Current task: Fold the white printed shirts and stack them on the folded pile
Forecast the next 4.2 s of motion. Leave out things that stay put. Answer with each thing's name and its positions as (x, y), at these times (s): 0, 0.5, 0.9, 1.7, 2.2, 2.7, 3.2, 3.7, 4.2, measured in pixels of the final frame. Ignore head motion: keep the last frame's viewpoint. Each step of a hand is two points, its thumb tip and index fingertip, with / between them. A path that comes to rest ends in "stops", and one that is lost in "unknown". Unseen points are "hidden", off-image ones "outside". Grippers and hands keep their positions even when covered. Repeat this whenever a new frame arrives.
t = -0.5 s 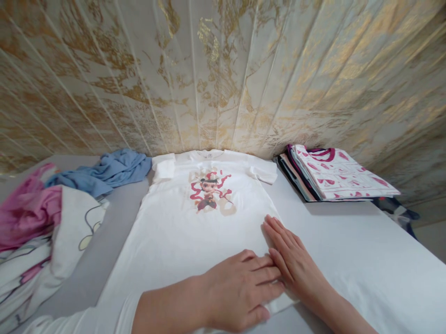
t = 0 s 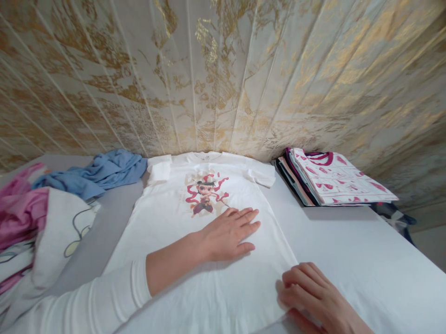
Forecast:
left hand: (256, 251)/(262, 228) (255, 255)/(261, 232) (268, 315)/(262, 275) unknown
right hand: (287, 305)/(285, 311) (301, 302)/(281, 290) (249, 248)/(241, 226) (218, 287)/(200, 248) (235, 237)/(228, 210) (205, 311)/(194, 265) (180, 290)/(174, 241) (228, 221)/(227, 199) (225, 247)/(215, 233)

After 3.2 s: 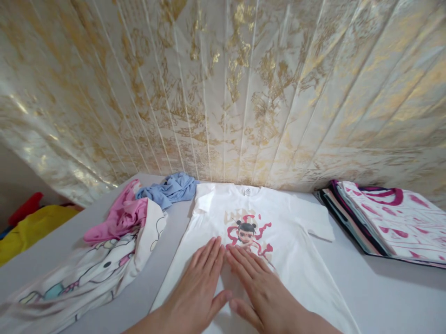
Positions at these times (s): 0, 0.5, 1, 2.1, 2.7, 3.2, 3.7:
left hand: (228, 291)/(228, 250) (225, 285)/(225, 244) (242, 256)/(238, 229) (240, 206)/(236, 193) (231, 202)/(229, 191) (240, 208)/(240, 196) (324, 284)/(312, 248)
right hand: (231, 306)/(224, 256) (270, 250)/(268, 226) (267, 277)/(259, 258) (250, 205)/(252, 194) (255, 226)/(256, 209) (304, 221)/(301, 210) (301, 216)/(303, 206)

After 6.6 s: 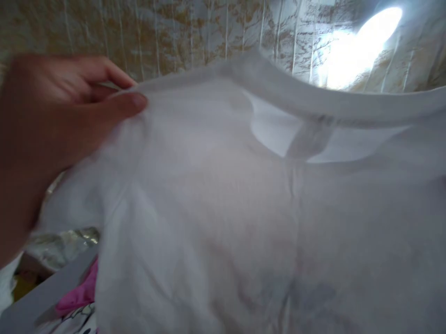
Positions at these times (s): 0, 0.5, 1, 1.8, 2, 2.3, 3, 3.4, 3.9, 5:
white T-shirt with cartoon print: hidden (238, 287) (238, 287) (238, 287) (234, 298) (241, 320) stops

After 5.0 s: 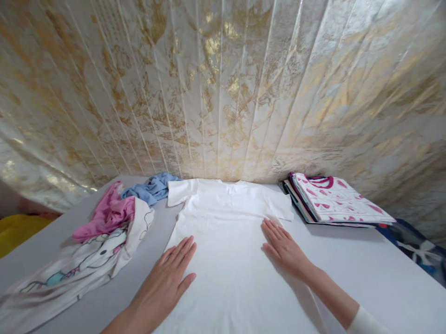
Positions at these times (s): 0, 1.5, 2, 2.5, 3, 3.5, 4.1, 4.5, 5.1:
white T-shirt with cartoon print: (229, 246) (229, 246) (229, 246) (229, 246) (229, 246) (225, 233) stops
left hand: (195, 272)/(201, 245) (244, 316)/(252, 305) unknown
right hand: (262, 244)/(258, 223) (262, 299)/(250, 262) (255, 214)/(250, 203) (215, 248)/(209, 229) (232, 233)/(232, 216) (233, 232)/(234, 217) (249, 188)/(247, 185) (243, 187)/(242, 183) (244, 185)/(240, 185)

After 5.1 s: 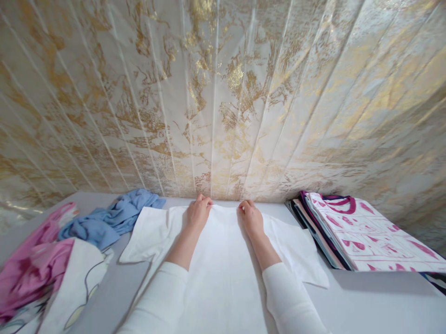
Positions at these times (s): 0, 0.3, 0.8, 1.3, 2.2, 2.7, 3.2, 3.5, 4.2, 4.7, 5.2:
left hand: (210, 206)/(211, 207) (213, 207)/(210, 204) (221, 212)/(220, 206) (244, 231)/(251, 221) (180, 250)/(181, 231) (196, 267)/(198, 243) (215, 228)/(215, 215) (195, 220)/(192, 208) (202, 239)/(201, 223) (207, 293)/(212, 264) (168, 293)/(171, 260)
right hand: (245, 208)/(240, 207) (223, 247)/(218, 227) (264, 226)/(268, 214) (230, 268)/(233, 238) (268, 254)/(276, 236) (255, 277)/(253, 252) (226, 233)/(228, 217) (252, 224)/(258, 212) (255, 247)/(259, 230) (245, 261)/(246, 240) (261, 276)/(264, 251)

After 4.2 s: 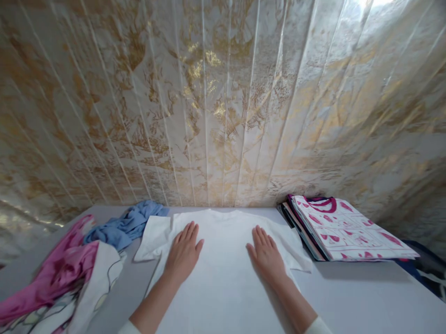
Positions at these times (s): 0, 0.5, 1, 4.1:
white T-shirt with cartoon print: (223, 276) (223, 276) (223, 276) (237, 279)
left hand: (201, 241)/(200, 228) (205, 285)/(209, 261) (173, 285)/(175, 259) unknown
right hand: (248, 247)/(251, 232) (238, 258)/(239, 241) (252, 271)/(256, 250) (215, 225)/(222, 218)

